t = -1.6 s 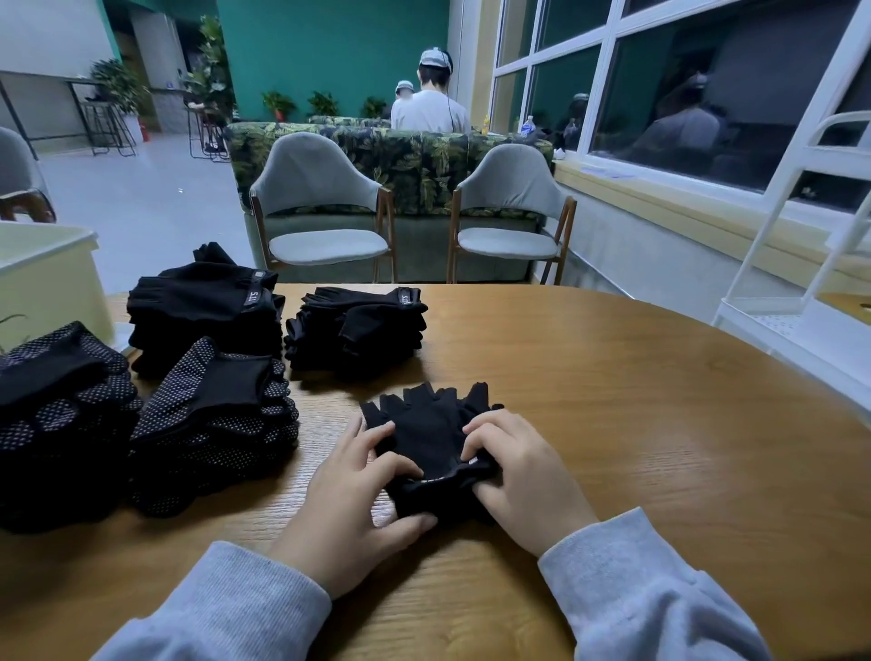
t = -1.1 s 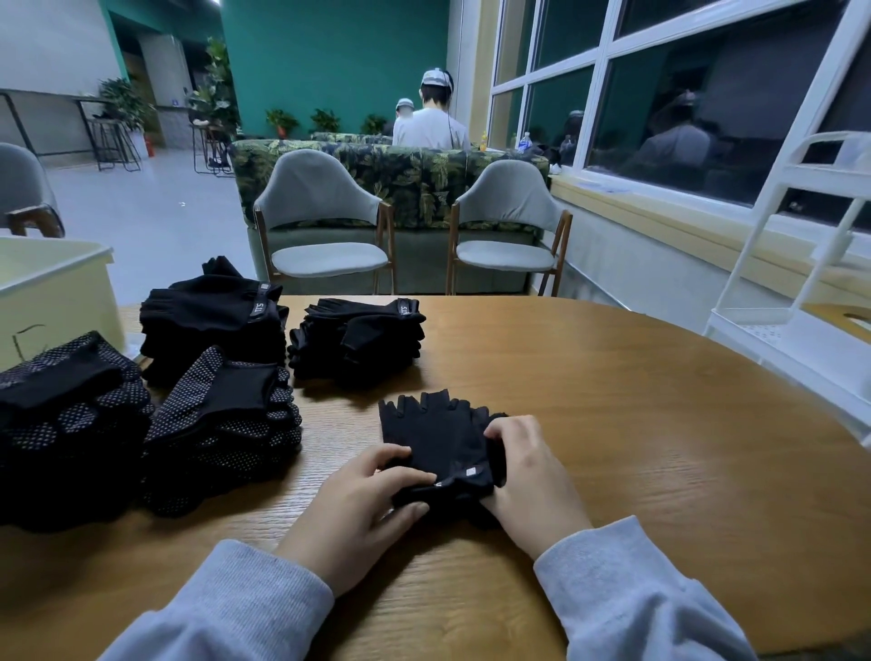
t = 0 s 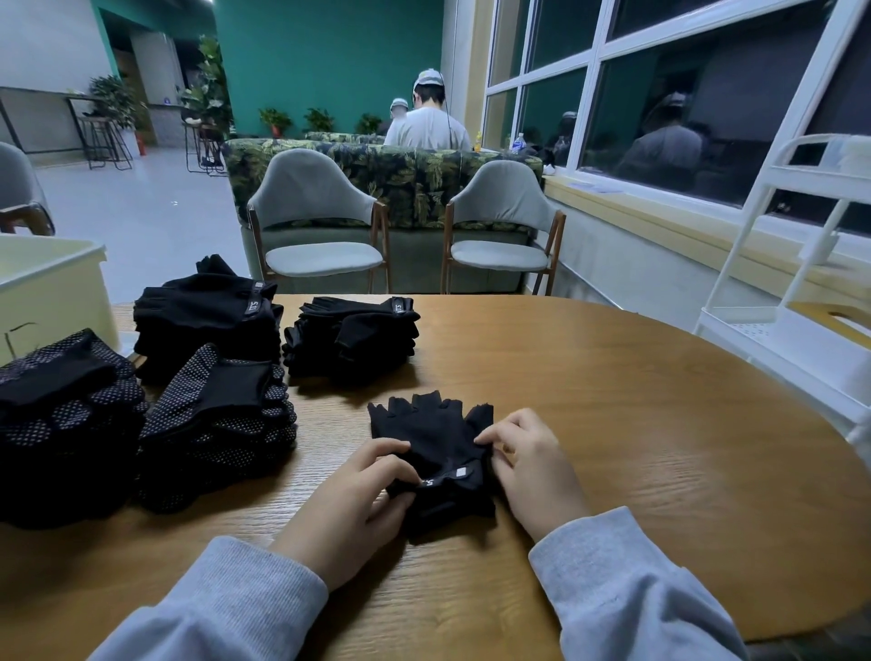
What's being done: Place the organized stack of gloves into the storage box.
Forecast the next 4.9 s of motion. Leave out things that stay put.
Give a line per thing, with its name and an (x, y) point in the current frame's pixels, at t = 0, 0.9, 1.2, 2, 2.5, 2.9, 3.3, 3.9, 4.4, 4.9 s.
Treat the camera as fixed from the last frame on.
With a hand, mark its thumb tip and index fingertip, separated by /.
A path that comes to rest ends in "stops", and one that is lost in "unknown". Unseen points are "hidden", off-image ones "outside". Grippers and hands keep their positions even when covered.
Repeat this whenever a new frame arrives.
small stack of black fingerless gloves: (435, 457) (435, 459) (433, 456) (424, 443) (392, 336) (316, 266) (237, 210) (209, 267) (206, 301) (193, 278)
left hand: (418, 500)/(422, 479) (442, 540)/(442, 484) (436, 539)/(440, 518) (410, 452)/(403, 374) (394, 345)/(373, 311) (305, 286)/(301, 243) (205, 232)/(207, 176) (175, 253)/(172, 215) (203, 333)/(206, 301) (171, 294)/(177, 256)
right hand: (498, 447)/(475, 443) (463, 520)/(443, 466) (481, 486)/(443, 463) (451, 445)/(437, 403) (435, 337)/(418, 307) (363, 268)/(347, 208) (289, 231)/(302, 204) (248, 264)/(251, 255) (226, 297)/(231, 294) (234, 280)/(238, 251)

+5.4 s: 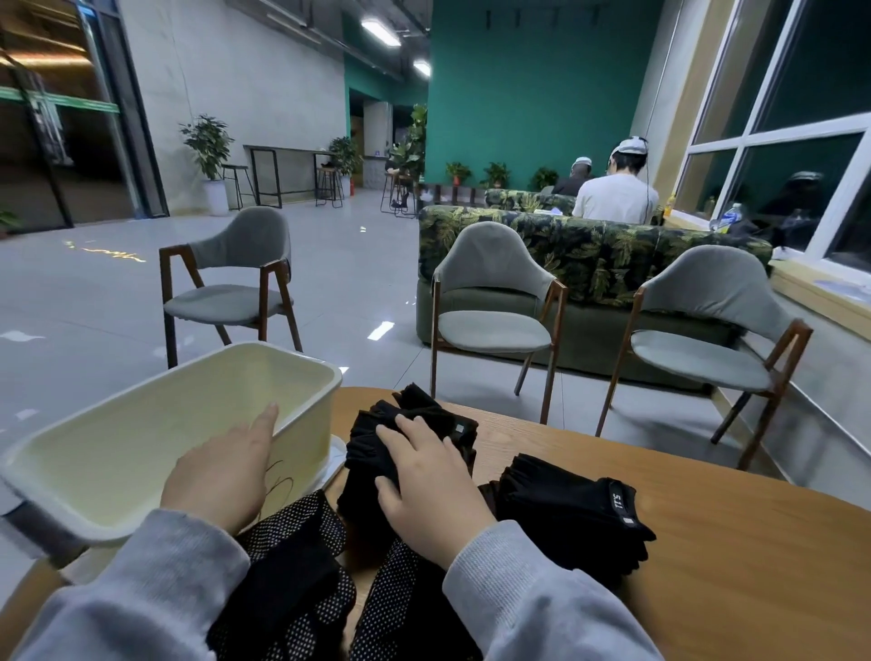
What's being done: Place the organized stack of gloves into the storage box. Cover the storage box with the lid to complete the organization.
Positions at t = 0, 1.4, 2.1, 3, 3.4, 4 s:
cream plastic storage box: (184, 443) outside outside outside outside outside
left hand: (258, 454)/(274, 384) (763, 607)/outside outside outside outside (613, 505)/(615, 458)
right hand: (379, 466)/(378, 410) outside outside outside outside (775, 552)/(779, 501)

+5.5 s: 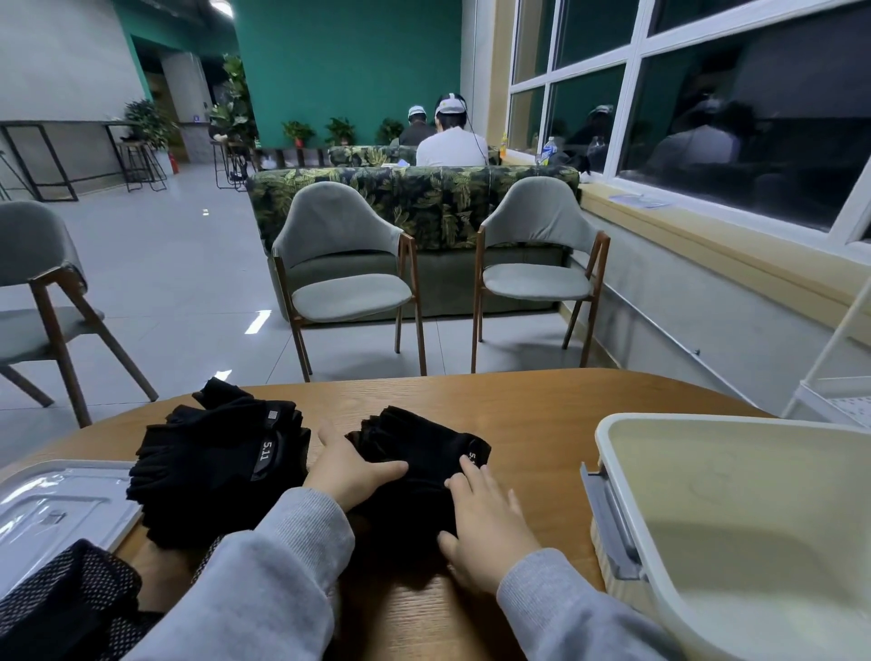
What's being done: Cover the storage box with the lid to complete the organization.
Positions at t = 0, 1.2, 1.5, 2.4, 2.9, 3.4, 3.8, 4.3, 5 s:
medium stack of black fingerless gloves: (415, 470) (445, 480) (606, 457) (739, 522) (729, 540) (766, 580) (783, 584) (791, 580) (677, 498)
left hand: (404, 460)/(325, 415) (441, 444)/(414, 248) (612, 411)/(614, 190) (767, 458)/(724, 363) (739, 469)/(702, 376) (737, 473)/(733, 410) (698, 465)/(734, 421) (701, 487)/(707, 415) (616, 491)/(665, 409)
right hand: (440, 523)/(444, 470) (496, 466)/(525, 427) (696, 434)/(672, 436) (818, 501)/(790, 480) (841, 545)/(735, 506) (850, 564)/(734, 527) (869, 538)/(758, 493) (752, 642)/(684, 597) (724, 607)/(657, 540)

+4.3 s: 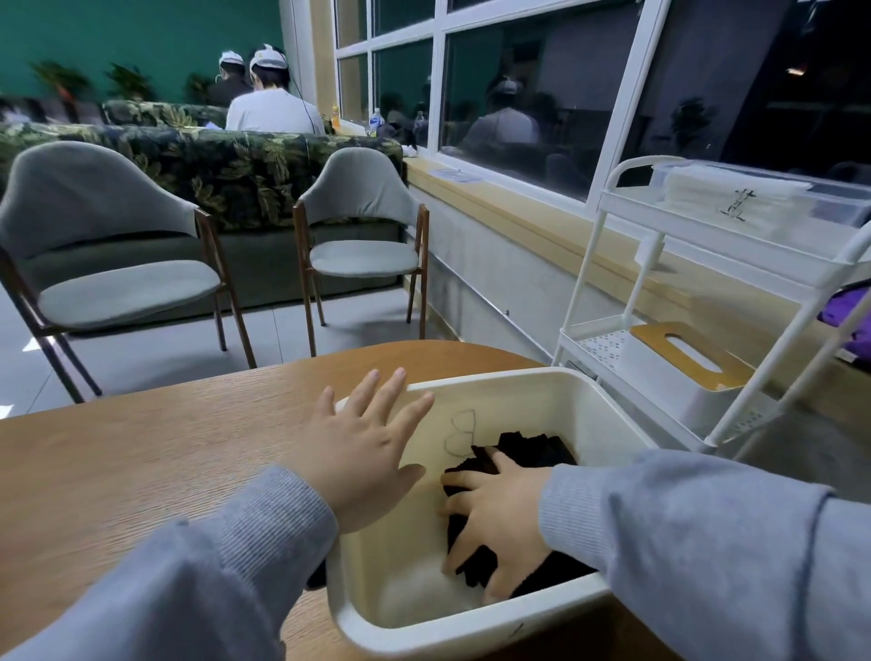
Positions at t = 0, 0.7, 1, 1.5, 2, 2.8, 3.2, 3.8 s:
medium stack of black fingerless gloves: (524, 511) (439, 461) stops
left hand: (429, 454)/(436, 380) (352, 478)/(383, 383) (283, 498)/(282, 392) outside outside outside outside outside
right hand: (482, 585)/(438, 557) (439, 570)/(389, 519) (313, 559)/(269, 506) outside outside outside outside outside

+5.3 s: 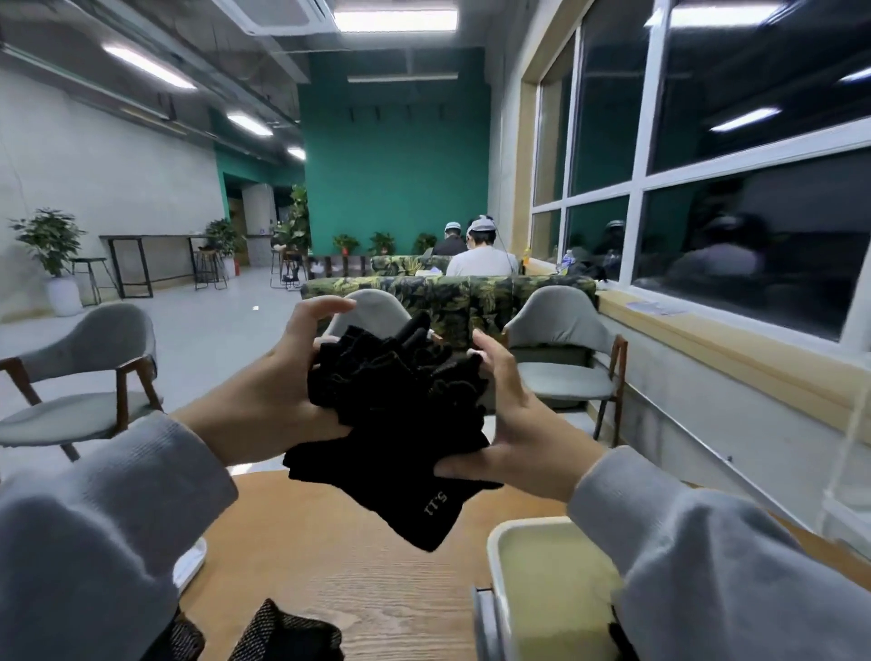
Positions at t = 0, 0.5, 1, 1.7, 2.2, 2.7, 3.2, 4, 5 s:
tall stack of black fingerless gloves: (397, 423) (505, 479) (622, 541) (650, 597) (615, 611) (613, 652) outside outside outside
medium stack of black fingerless gloves: (692, 603) (692, 603) (692, 603) (692, 603) (692, 603) (692, 603) (692, 603) (692, 603) outside
cream plastic storage box: (558, 593) (558, 593) (558, 593) (558, 593) (558, 593) (558, 593) (558, 593) (558, 593) (658, 658)

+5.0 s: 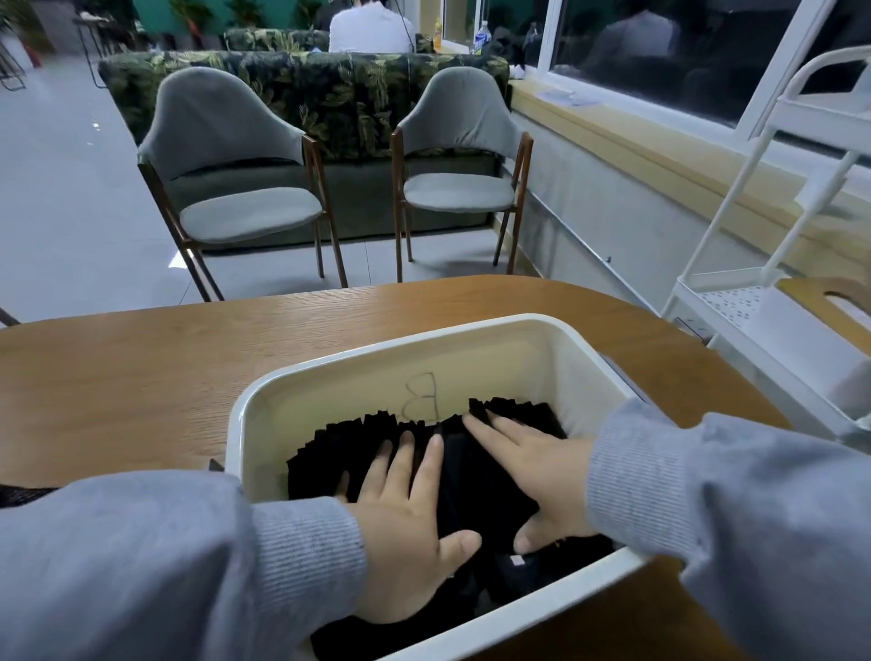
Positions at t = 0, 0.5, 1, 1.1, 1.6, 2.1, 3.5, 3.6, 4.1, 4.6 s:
tall stack of black fingerless gloves: (381, 504) (372, 451) (360, 448) (358, 449) (352, 426) (338, 432) (325, 421) stops
medium stack of black fingerless gloves: (524, 491) (504, 448) (492, 455) (487, 453) (489, 455) (480, 452) (495, 437) stops
cream plastic storage box: (435, 477) (424, 439) stops
left hand: (472, 519)/(442, 426) (426, 425)/(420, 350) (405, 480)/(413, 381) (426, 483)/(416, 391) (441, 432)/(484, 382) (414, 498)/(405, 413) (101, 468)/(47, 384) (54, 481)/outside outside (21, 529)/outside
right hand: (509, 540)/(458, 403) (464, 502)/(472, 372) (461, 499)/(463, 385) (459, 499)/(462, 384) (462, 500)/(459, 384) (462, 501)/(471, 389) (117, 491)/(111, 361) (72, 500)/(66, 373) (16, 605)/(29, 520) (43, 625)/(37, 514)

